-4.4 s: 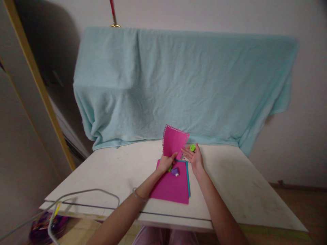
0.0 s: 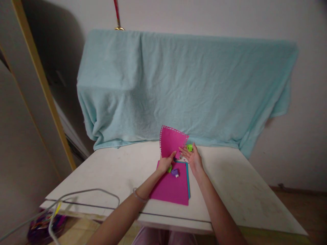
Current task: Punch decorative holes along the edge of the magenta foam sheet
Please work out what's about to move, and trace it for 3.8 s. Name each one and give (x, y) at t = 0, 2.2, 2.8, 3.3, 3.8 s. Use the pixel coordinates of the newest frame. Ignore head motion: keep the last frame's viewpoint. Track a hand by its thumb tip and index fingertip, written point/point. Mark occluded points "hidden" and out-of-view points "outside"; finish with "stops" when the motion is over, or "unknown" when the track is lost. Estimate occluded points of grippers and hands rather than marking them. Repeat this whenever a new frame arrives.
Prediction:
lime green craft punch: (190, 148) (193, 146) (198, 146) (195, 147) (189, 149)
right hand: (193, 144)/(187, 147) (197, 144)/(189, 146) (204, 144)/(196, 145) (200, 145)/(192, 145) (191, 144)/(187, 147)

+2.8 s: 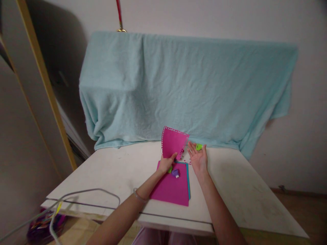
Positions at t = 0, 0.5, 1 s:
lime green craft punch: (199, 147) (195, 148) (189, 149)
right hand: (204, 145)/(196, 145) (200, 146)/(192, 146) (192, 145)/(188, 148)

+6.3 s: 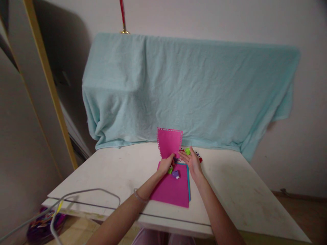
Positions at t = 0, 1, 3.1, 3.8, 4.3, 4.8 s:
lime green craft punch: (188, 151) (187, 152) (188, 151) outside hidden hidden
left hand: (173, 153)/(174, 165) (173, 153)/(174, 164) (174, 153)/(173, 164) (172, 150)/(177, 158) stops
right hand: (190, 147)/(186, 149) (189, 148)/(185, 150) (189, 148)/(188, 150) (205, 226)/(220, 192) unknown

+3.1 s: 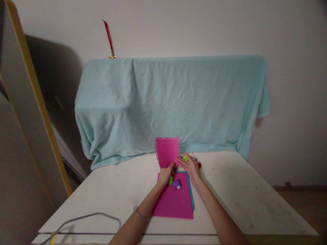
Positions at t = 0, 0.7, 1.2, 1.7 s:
lime green craft punch: (185, 159) outside hidden hidden
left hand: (173, 162)/(173, 174) (170, 159)/(177, 167) stops
right hand: (186, 155)/(186, 157) (200, 233)/(209, 196) unknown

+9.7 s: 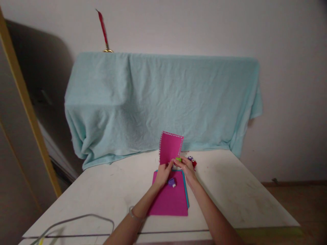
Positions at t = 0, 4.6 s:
lime green craft punch: (179, 160) (185, 156)
right hand: (175, 160)/(176, 159) (187, 151)/(182, 157)

